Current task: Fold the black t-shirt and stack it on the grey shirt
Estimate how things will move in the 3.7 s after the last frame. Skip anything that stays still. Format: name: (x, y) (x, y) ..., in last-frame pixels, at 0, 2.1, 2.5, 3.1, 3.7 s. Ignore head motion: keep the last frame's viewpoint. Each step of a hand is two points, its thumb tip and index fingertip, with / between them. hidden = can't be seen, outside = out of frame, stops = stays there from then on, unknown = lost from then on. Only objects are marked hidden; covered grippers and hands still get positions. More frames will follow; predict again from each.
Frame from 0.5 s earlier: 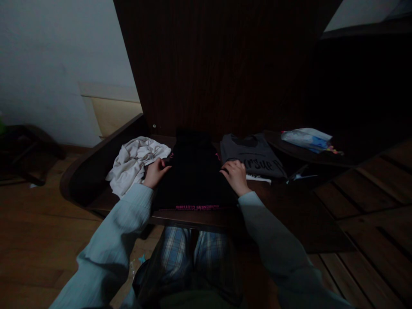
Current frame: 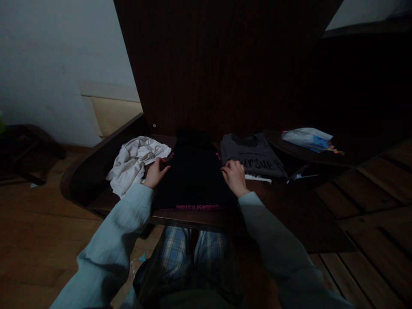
left hand: (169, 167)/(164, 164) (158, 168)/(158, 172) (156, 166)/(157, 171) (157, 166)/(157, 168) (166, 171)/(171, 167)
right hand: (224, 170)/(222, 171) (222, 173)/(218, 174) (221, 170)/(217, 173) (218, 171)/(219, 176) (209, 178)/(206, 166)

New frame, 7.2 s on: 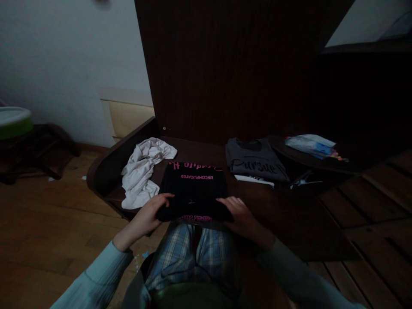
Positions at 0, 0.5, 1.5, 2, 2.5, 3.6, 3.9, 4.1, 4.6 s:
left hand: (163, 213)/(168, 210) (163, 217)/(169, 211) (158, 211)/(160, 205) (175, 161)/(176, 158) (179, 160)/(178, 156) (172, 155)/(173, 156) stops
right hand: (226, 218)/(216, 201) (231, 218)/(219, 216) (234, 217)/(230, 210) (215, 169)/(213, 165) (216, 164)/(214, 162) (229, 162)/(226, 156) (227, 162)/(225, 162) stops

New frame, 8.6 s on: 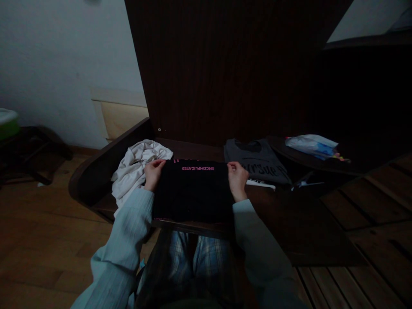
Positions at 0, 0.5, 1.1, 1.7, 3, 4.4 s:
left hand: (166, 162)/(165, 161) (167, 164)/(169, 160) (156, 161)/(162, 160) (162, 164)/(162, 159) (158, 191)/(159, 180) (157, 204)/(160, 195)
right hand: (229, 164)/(227, 166) (225, 167)/(225, 163) (217, 167)/(217, 160) (217, 168)/(218, 162) (219, 187)/(216, 179) (222, 191)/(221, 184)

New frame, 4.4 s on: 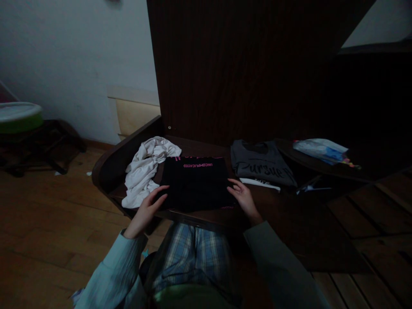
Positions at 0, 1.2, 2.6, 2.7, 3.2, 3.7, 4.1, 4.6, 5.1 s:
black t-shirt with pink lettering: (196, 183) (195, 181) (194, 184) (194, 183) (196, 183) (199, 180) (208, 195) (206, 195) (200, 180)
left hand: (167, 195)/(169, 187) (175, 206)/(179, 201) (192, 211)/(189, 189) (187, 217)/(185, 190) (168, 210)/(182, 194) (182, 191)/(181, 186) (219, 228)/(216, 216) (182, 185)/(179, 177) (209, 225)/(201, 198)
right hand: (227, 188)/(226, 181) (224, 205)/(216, 200) (203, 202)/(207, 185) (210, 206)/(212, 190) (236, 199)/(235, 193) (237, 196)/(235, 206) (238, 191)/(230, 188) (226, 194)/(226, 180) (207, 152)/(204, 143)

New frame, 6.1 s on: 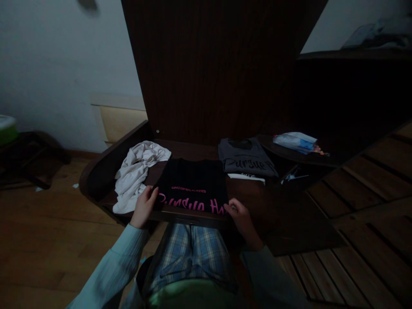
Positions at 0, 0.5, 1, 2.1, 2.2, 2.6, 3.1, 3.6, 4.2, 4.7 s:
black t-shirt with pink lettering: (192, 185) (191, 186) (193, 191) (197, 175) (208, 163) (248, 140) (247, 153) (248, 154) stops
left hand: (159, 188)/(157, 194) (162, 186)/(158, 191) (168, 189)/(160, 184) (177, 171)/(172, 159) (185, 163)/(180, 151) (226, 139)/(221, 128) (227, 152)/(220, 144) (229, 156)/(225, 145) (220, 164)/(222, 154) (156, 164)/(145, 154)
right hand: (224, 204)/(229, 210) (223, 199)/(229, 207) (227, 192)/(230, 192) (223, 162)/(216, 153) (236, 152)/(230, 142) (273, 136)/(271, 128) (263, 153)/(262, 149) (267, 152)/(267, 146) (243, 150)/(247, 147) (242, 153)/(245, 152)

